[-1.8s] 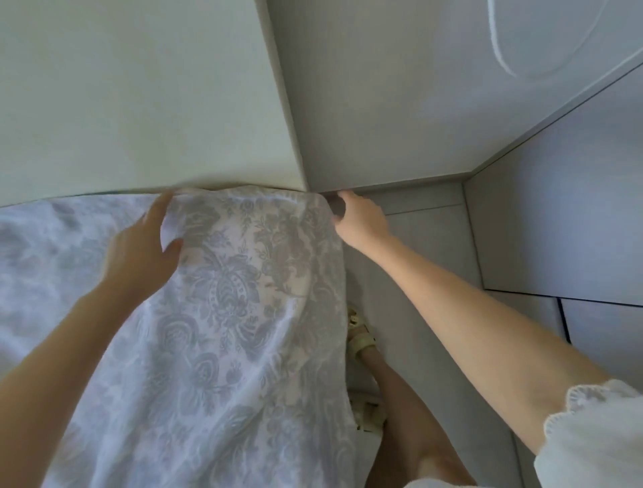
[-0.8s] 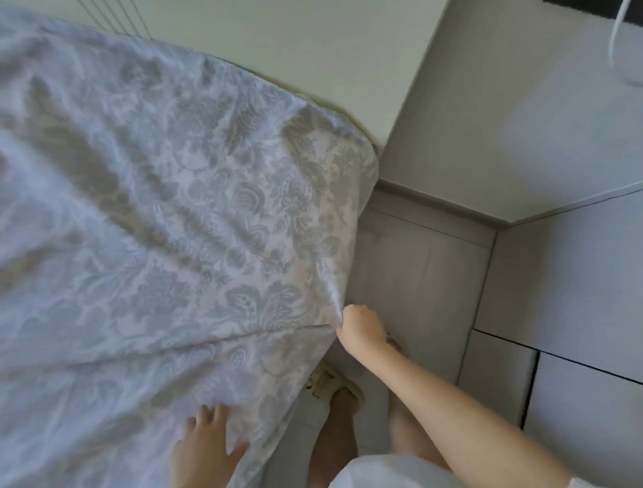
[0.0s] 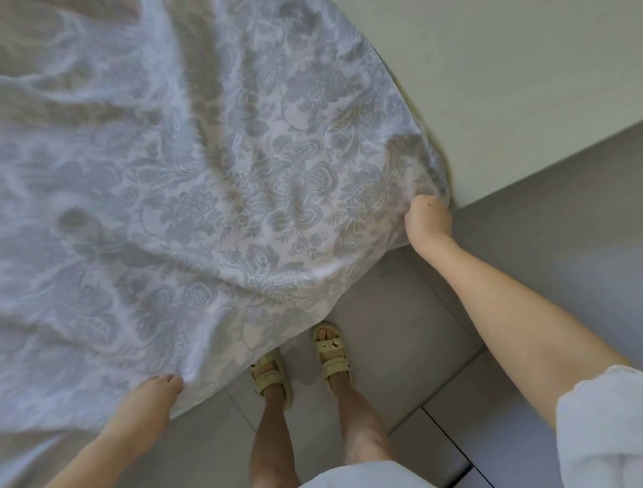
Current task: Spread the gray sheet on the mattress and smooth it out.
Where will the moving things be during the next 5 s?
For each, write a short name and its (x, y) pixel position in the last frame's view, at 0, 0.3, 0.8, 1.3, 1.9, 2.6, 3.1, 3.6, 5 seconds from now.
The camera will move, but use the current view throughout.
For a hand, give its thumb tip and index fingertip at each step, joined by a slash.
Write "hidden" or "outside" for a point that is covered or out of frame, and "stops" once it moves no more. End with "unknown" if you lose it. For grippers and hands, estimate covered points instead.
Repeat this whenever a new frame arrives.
gray floral bed sheet: (191, 201) (189, 203) (225, 169) outside outside outside outside outside (43, 211)
left hand: (170, 392)/(176, 401) (207, 403)/(206, 413) (246, 249)/(240, 242) (108, 351)/(101, 340) outside outside outside outside unknown
right hand: (427, 209)/(421, 209) (465, 220)/(463, 222) (434, 211)/(428, 200) (327, 217)/(333, 235) outside outside outside outside unknown

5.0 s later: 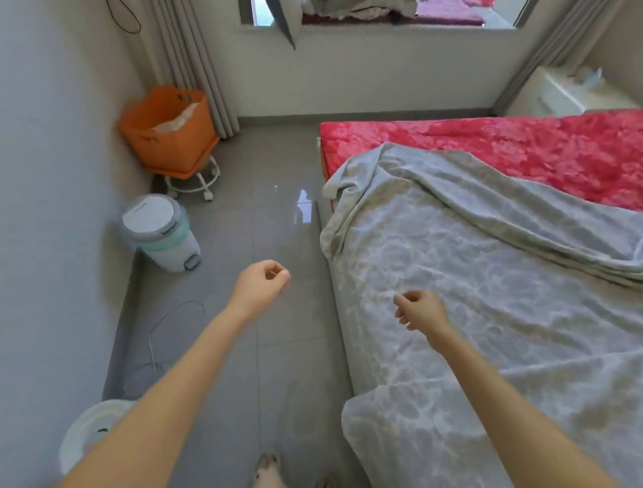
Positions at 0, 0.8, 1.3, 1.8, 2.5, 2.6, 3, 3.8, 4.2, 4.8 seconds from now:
gray floral bed sheet: (512, 322) (512, 322) (399, 133) (374, 114) (366, 92) (368, 102) (374, 126) (372, 99) (390, 87) (437, 82)
left hand: (285, 273)/(289, 282) (337, 138)/(333, 139) (336, 134)/(339, 135) (319, 74)/(323, 72) (306, 107)/(309, 109) (321, 113)/(321, 116) (343, 123)/(344, 133) (329, 90)/(321, 87) (327, 101)/(323, 104) (390, 73)/(388, 77)
right hand: (398, 299)/(395, 311) (366, 156)/(363, 158) (368, 141)/(370, 135) (402, 115)/(403, 121) (363, 81)/(363, 83) (360, 90)/(361, 93) (361, 108)/(365, 113) (385, 74)/(383, 80) (371, 90)/(373, 90) (416, 88)/(423, 93)

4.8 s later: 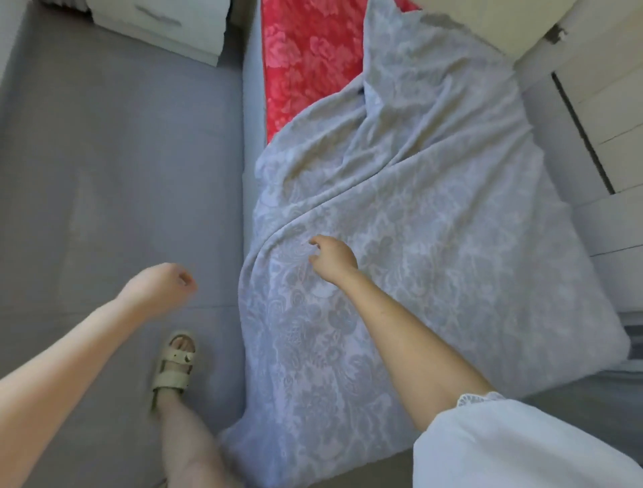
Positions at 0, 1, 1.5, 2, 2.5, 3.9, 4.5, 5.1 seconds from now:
gray floral bed sheet: (422, 252) (380, 101) (372, 45) outside (384, 5) (399, 25) (391, 17) outside
left hand: (188, 280)/(189, 286) (244, 66)/(243, 74) (260, 15)/(264, 18) outside outside outside outside outside
right hand: (313, 253)/(312, 238) (304, 114)/(304, 115) (304, 34)/(309, 55) outside (335, 3)/(338, 12) (361, 12)/(374, 11) outside/(375, 13) outside

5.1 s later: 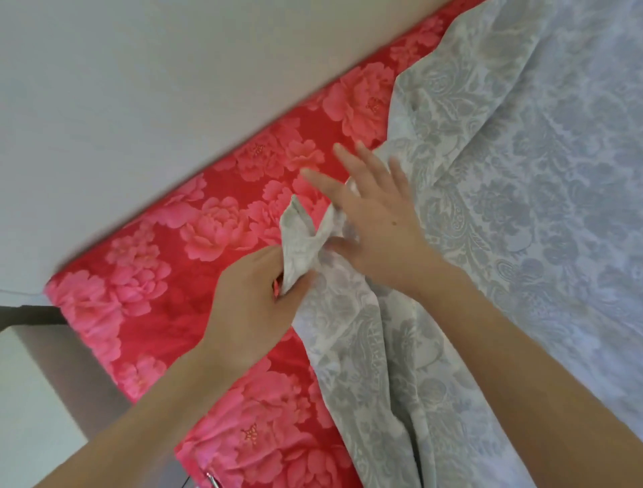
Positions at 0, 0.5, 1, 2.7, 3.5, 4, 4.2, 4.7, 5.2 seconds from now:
gray floral bed sheet: (492, 262) (356, 276) (71, 384) (251, 393) (310, 299) (336, 256) (275, 281) (273, 308) (257, 317)
left hand: (307, 269)/(293, 280) outside outside outside unknown
right hand: (324, 237)/(307, 178) (41, 325)/(84, 319) outside outside unknown

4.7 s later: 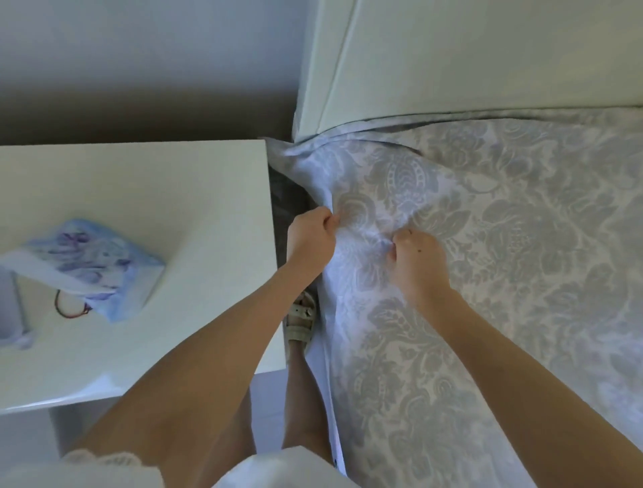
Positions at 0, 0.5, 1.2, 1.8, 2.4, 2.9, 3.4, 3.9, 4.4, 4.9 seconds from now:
gray floral bed sheet: (482, 282) (477, 283) (474, 247) (547, 268) (575, 322) (575, 322) (527, 275) (470, 238) (540, 245) (598, 249)
left hand: (330, 212)/(323, 233) (315, 190)/(315, 207) (349, 140)/(346, 142) (311, 142)/(307, 155) (370, 253)/(377, 226) (360, 279)/(373, 253) (323, 155)/(337, 162) (305, 135)/(357, 144) (411, 134)/(436, 165) (514, 163)/(509, 160)
right hand: (401, 253)/(401, 256) (397, 219)/(398, 232) (466, 104)/(460, 111) (446, 179)/(467, 154) (364, 385)/(375, 345) (424, 440)/(417, 423) (411, 148)/(402, 132) (395, 116)/(389, 132) (498, 93)/(492, 32) outside

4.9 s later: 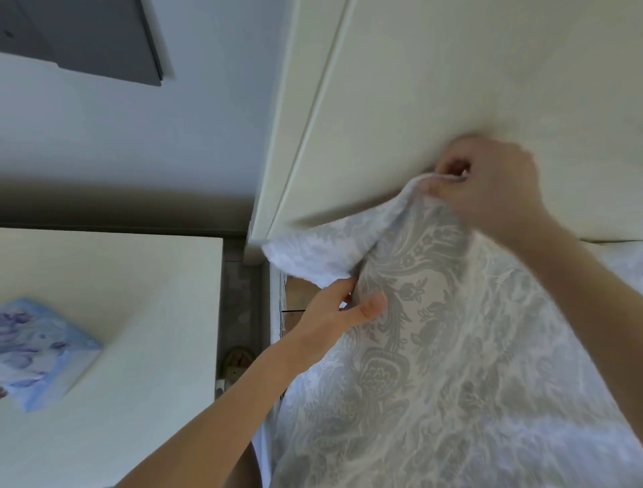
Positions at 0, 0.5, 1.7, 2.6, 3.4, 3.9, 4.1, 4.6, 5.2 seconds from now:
gray floral bed sheet: (462, 352) (455, 349) (435, 336) (428, 341) (403, 324) (378, 315) (380, 318) (367, 342) (379, 339)
left hand: (384, 296)/(387, 289) (358, 247)/(375, 265) (353, 242)/(361, 253) (336, 232)/(354, 247) (291, 247)/(311, 256) (262, 245)/(288, 256) (237, 272)/(259, 272) (268, 312)/(293, 326) (273, 350)/(296, 372)
right hand: (418, 182)/(432, 178) (425, 237)/(405, 246) (356, 220)/(340, 234) (384, 212)/(363, 228) (330, 250)/(333, 241) (310, 245)/(310, 244) (309, 246)/(309, 244) (260, 298)/(285, 295) (255, 306)/(286, 299)

